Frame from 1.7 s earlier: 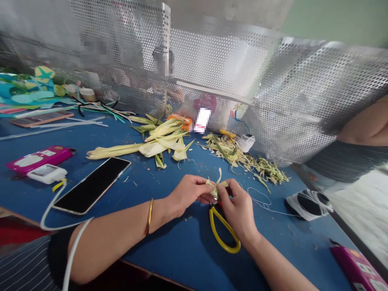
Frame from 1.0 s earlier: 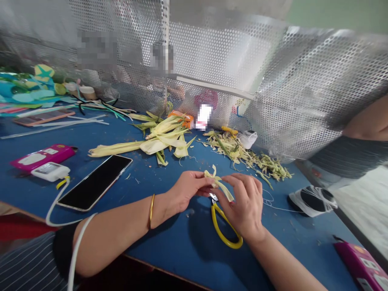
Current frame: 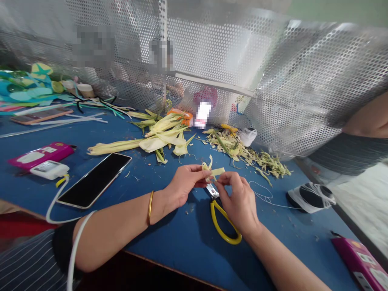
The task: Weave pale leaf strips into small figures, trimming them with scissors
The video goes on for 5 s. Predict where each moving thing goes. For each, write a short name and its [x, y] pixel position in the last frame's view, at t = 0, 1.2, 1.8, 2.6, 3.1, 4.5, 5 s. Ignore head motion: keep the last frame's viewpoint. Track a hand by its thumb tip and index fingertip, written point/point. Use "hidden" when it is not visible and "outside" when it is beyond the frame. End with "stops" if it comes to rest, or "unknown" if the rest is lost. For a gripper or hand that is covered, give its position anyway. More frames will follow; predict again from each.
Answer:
pale woven leaf figure: [209, 171] [217, 181] [213, 175] [211, 172] [213, 174] [217, 186] [211, 174]
left hand: [216, 172]/[212, 173] [223, 189]/[223, 185] [221, 179]/[215, 177] [218, 176]/[214, 175] [216, 176]/[217, 175] [214, 188]/[213, 182] [210, 178]/[207, 172]
right hand: [218, 181]/[220, 183] [222, 180]/[222, 186] [222, 185]/[214, 185] [215, 187]/[210, 188] [223, 175]/[226, 164] [220, 175]/[219, 178] [281, 173]/[284, 183]

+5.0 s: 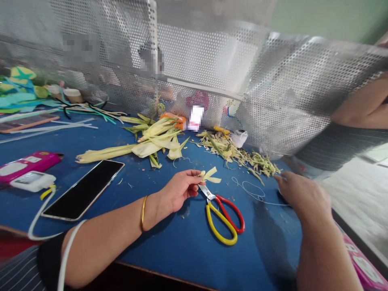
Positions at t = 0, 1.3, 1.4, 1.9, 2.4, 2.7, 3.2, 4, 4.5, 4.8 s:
pale woven leaf figure: [205, 176] [210, 187] [210, 187] [211, 190] [210, 190] [212, 197] [216, 201] [212, 190] [206, 181] [207, 182]
left hand: [205, 180]/[202, 174] [213, 191]/[211, 189] [214, 192]/[212, 189] [212, 192]/[209, 188] [210, 194]/[212, 193] [211, 201]/[213, 204] [223, 208]/[216, 211] [221, 194]/[215, 199] [216, 184]/[212, 188] [215, 185]/[211, 190]
right hand: [271, 172]/[274, 181] [213, 183]/[218, 187] [212, 183]/[217, 189] [213, 187]/[213, 191] [213, 189]/[208, 188] [213, 189]/[214, 195] [214, 183]/[215, 190] [217, 182]/[217, 187] [218, 191]/[215, 181] [213, 193]/[208, 193]

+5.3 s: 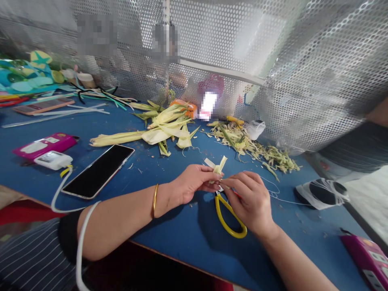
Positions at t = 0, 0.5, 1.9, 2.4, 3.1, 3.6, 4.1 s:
pale woven leaf figure: [218, 171] [219, 170] [219, 176] [223, 183] [222, 189] [217, 172] [218, 172]
left hand: [228, 176]/[223, 177] [230, 176]/[224, 180] [230, 177]/[223, 177] [231, 189]/[228, 191] [231, 189]/[227, 199] [227, 178]/[220, 175] [226, 176]/[220, 174]
right hand: [226, 185]/[221, 185] [218, 188]/[212, 184] [230, 177]/[230, 185] [227, 175]/[225, 181] [231, 172]/[230, 180] [225, 187]/[214, 181] [229, 185]/[221, 186]

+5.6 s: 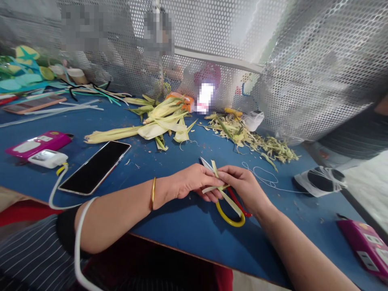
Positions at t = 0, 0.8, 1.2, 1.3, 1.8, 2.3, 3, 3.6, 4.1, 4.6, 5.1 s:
pale woven leaf figure: [218, 183] [216, 162] [218, 165] [218, 164] [217, 165] [214, 162] [213, 166] [214, 173] [218, 182] [216, 172] [215, 166]
left hand: [230, 184]/[225, 190] [219, 166]/[220, 165] [223, 171]/[222, 168] [224, 171]/[222, 169] [225, 171]/[221, 166] [217, 164]/[218, 165] [221, 162]/[220, 164] [223, 173]/[220, 175] [225, 186]/[219, 192] [226, 164]/[220, 175] [221, 162]/[219, 170]
right hand: [217, 172]/[216, 177] [218, 178]/[209, 171] [215, 179]/[207, 177] [216, 180]/[209, 178] [218, 187]/[207, 183] [223, 170]/[224, 170] [226, 169]/[221, 167] [227, 170]/[225, 179] [218, 172]/[222, 179] [225, 165]/[226, 179] [235, 160]/[233, 156]

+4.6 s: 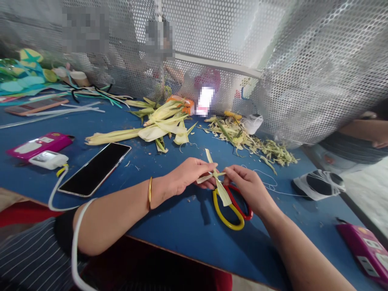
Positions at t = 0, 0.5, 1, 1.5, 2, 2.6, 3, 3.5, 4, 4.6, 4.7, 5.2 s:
pale woven leaf figure: [215, 175] [215, 169] [212, 168] [216, 164] [219, 168] [218, 168] [219, 168] [220, 169] [215, 167] [223, 186] [221, 180] [217, 170]
left hand: [225, 166]/[219, 178] [220, 165]/[218, 173] [221, 171]/[216, 170] [215, 164]/[217, 164] [217, 164]/[222, 168] [218, 169]/[222, 166] [219, 164]/[228, 169] [224, 168]/[227, 168] [218, 165]/[220, 164] [222, 188]/[223, 199] [221, 179]/[222, 188] [223, 168]/[224, 177]
right hand: [224, 168]/[225, 181] [234, 163]/[232, 159] [224, 172]/[227, 183] [237, 160]/[228, 166] [221, 173]/[219, 179] [221, 173]/[220, 180] [226, 173]/[224, 184] [225, 171]/[220, 170] [228, 168]/[228, 177] [225, 176]/[228, 183] [228, 176]/[228, 180] [224, 178]/[219, 177]

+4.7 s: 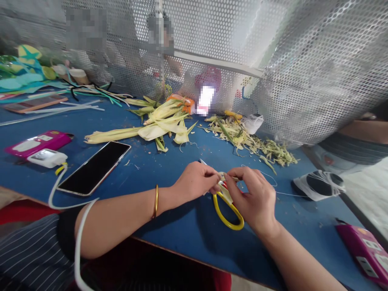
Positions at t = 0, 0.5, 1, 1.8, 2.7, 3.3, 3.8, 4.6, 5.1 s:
pale woven leaf figure: [221, 179] [217, 170] [218, 169] [221, 173] [216, 166] [219, 172] [221, 169] [218, 167] [219, 171]
left hand: [221, 178]/[222, 188] [223, 167]/[224, 177] [221, 167]/[222, 177] [224, 170]/[227, 172] [219, 165]/[219, 165] [222, 176]/[221, 174] [224, 177]/[224, 175] [218, 171]/[214, 166] [219, 176]/[215, 172]
right hand: [229, 176]/[228, 180] [224, 178]/[219, 176] [224, 176]/[221, 181] [223, 174]/[222, 178] [226, 170]/[228, 164] [226, 172]/[226, 177] [222, 170]/[227, 180] [226, 170]/[222, 173] [220, 170]/[224, 173]

